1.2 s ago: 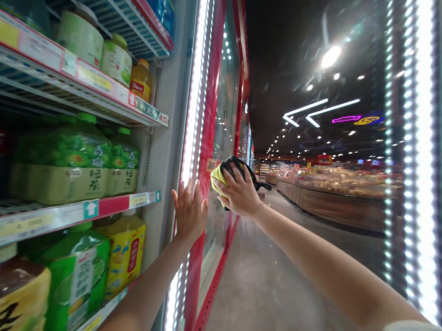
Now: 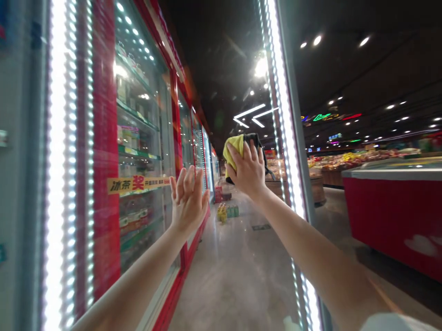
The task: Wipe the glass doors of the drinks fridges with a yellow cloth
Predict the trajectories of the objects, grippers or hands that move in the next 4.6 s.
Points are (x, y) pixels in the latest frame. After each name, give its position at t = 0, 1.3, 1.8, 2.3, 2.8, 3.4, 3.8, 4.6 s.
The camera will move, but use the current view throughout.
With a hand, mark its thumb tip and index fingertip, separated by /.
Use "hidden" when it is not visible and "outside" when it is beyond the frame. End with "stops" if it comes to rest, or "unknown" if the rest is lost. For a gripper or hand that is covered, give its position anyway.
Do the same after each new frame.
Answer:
yellow and black cloth: (242, 156) (260, 161) (252, 137) (239, 155) (230, 151) (216, 163) (186, 172) (148, 172)
left hand: (206, 192)/(201, 170) (242, 181)/(242, 160) (226, 165)/(228, 143) (214, 165)/(215, 141) (193, 160)/(196, 134) (152, 170)/(154, 140) (128, 174)/(133, 144) (70, 182)/(76, 147)
right hand: (225, 167)/(225, 148) (257, 174)/(253, 162) (247, 145)/(249, 134) (234, 163)/(232, 151) (226, 158)/(220, 148) (211, 175)/(198, 159) (177, 184)/(165, 167) (132, 185)/(128, 167)

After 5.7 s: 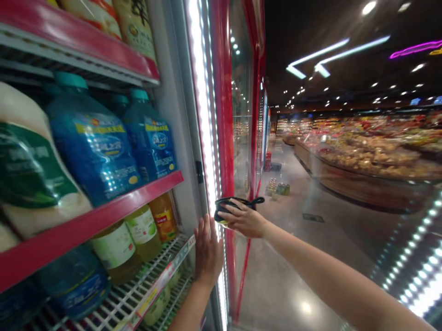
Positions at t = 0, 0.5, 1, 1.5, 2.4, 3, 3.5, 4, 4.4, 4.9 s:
yellow and black cloth: (233, 209) (223, 107) (228, 22) (305, 93) (310, 222) (357, 221) outside outside outside outside
left hand: (216, 238)/(212, 221) (218, 161)/(210, 134) (215, 105)/(207, 79) (241, 140)/(234, 109) (252, 203)/(251, 181) (302, 219)/(314, 198) (347, 224)/(376, 205) (376, 208)/(414, 185) (395, 182)/(440, 151) (393, 147)/outside
right hand: (229, 227)/(224, 226) (218, 134)/(204, 125) (209, 56)/(200, 39) (283, 128)/(269, 105) (291, 224)/(285, 208) (343, 229)/(334, 210) (420, 222)/(416, 196) outside outside outside

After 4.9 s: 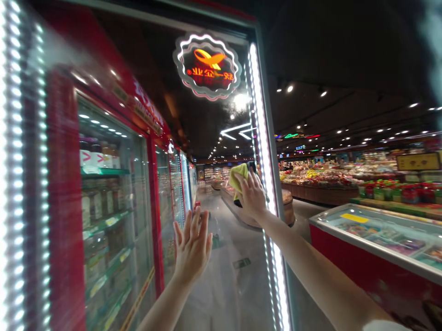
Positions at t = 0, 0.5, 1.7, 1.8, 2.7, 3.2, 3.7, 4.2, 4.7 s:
yellow and black cloth: (242, 179) (242, 161) (234, 138) (224, 139) (240, 183) (239, 195) (274, 235) (274, 187) (264, 104)
left hand: (208, 231)/(206, 213) (197, 219)/(195, 200) (191, 203)/(186, 183) (191, 203)/(184, 183) (189, 228)/(182, 207) (202, 239)/(197, 219) (231, 245)/(233, 222) (255, 224)/(259, 203) (266, 194)/(273, 173)
right hand: (237, 182)/(234, 167) (235, 166)/(232, 152) (226, 149)/(221, 136) (217, 150)/(214, 136) (232, 198)/(227, 183) (232, 206)/(228, 189) (281, 248)/(266, 233) (273, 192)/(264, 179) (262, 110)/(254, 101)

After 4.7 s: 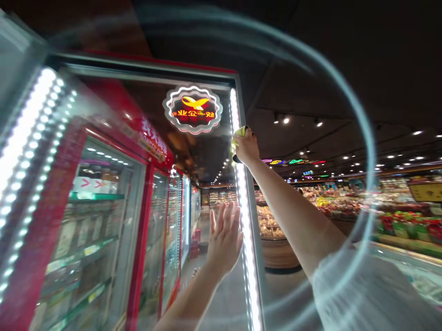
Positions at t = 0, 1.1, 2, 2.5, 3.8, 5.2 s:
yellow and black cloth: (240, 142) (264, 238) (296, 278) (239, 0) hidden hidden
red-framed glass fridge door with glowing logo: (152, 280) (152, 280) outside outside hidden hidden
left hand: (237, 230)/(239, 209) (249, 279)/(251, 250) outside/(291, 302) unknown
right hand: (239, 147)/(232, 139) (261, 240)/(263, 220) (286, 271)/(282, 234) outside unknown

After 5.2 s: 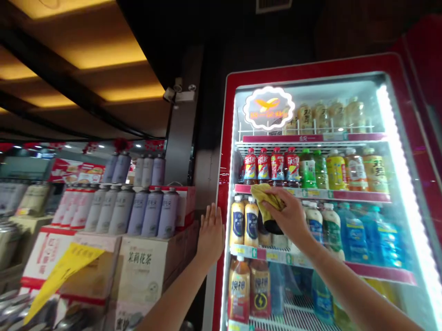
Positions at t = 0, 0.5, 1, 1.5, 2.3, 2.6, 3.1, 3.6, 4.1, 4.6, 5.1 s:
yellow and black cloth: (269, 205) (246, 158) (235, 134) (241, 128) (251, 136) (267, 143) (281, 139) (307, 129) (327, 127) (335, 121) (339, 127)
red-framed glass fridge door with glowing logo: (314, 267) (289, 229) stops
left hand: (219, 225)/(220, 207) (232, 184)/(229, 168) (228, 189)/(227, 174) (229, 185)/(228, 174) (240, 169)/(238, 153) (247, 165)/(246, 150) (271, 157)/(268, 143) (301, 155)/(296, 139) (313, 154)/(306, 139) (315, 155)/(308, 140) (316, 155)/(313, 138)
right hand: (263, 200)/(262, 192) (239, 166)/(232, 158) (225, 144)/(222, 136) (229, 135)/(229, 125) (241, 142)/(240, 132) (257, 144)/(254, 134) (271, 142)/(266, 132) (297, 134)/(292, 124) (317, 132)/(315, 119) (321, 128)/(315, 118) (330, 130)/(327, 117)

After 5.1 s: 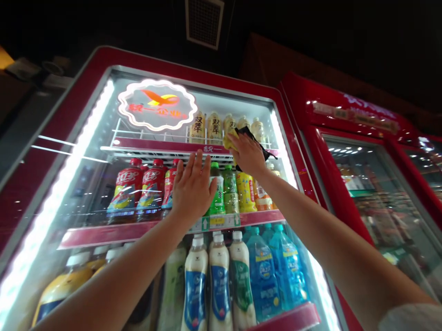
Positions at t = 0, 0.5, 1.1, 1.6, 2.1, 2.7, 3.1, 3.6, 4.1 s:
yellow and black cloth: (242, 145) (258, 141) (284, 137) (290, 145) (307, 179) (294, 170) (281, 171) (276, 187) (309, 229)
left hand: (215, 178)/(212, 155) (252, 181)/(253, 161) (283, 183)/(279, 165) (291, 192)/(289, 173) (294, 200)/(295, 176) (282, 205)/(286, 180) (273, 213)/(275, 186) (271, 232)/(267, 203) (281, 239)/(281, 209)
right hand: (234, 148)/(230, 134) (251, 147)/(250, 131) (277, 140)/(275, 128) (286, 148)/(285, 136) (296, 183)/(293, 167) (285, 172)/(277, 163) (272, 177)/(264, 165) (268, 196)/(257, 183) (303, 243)/(288, 232)

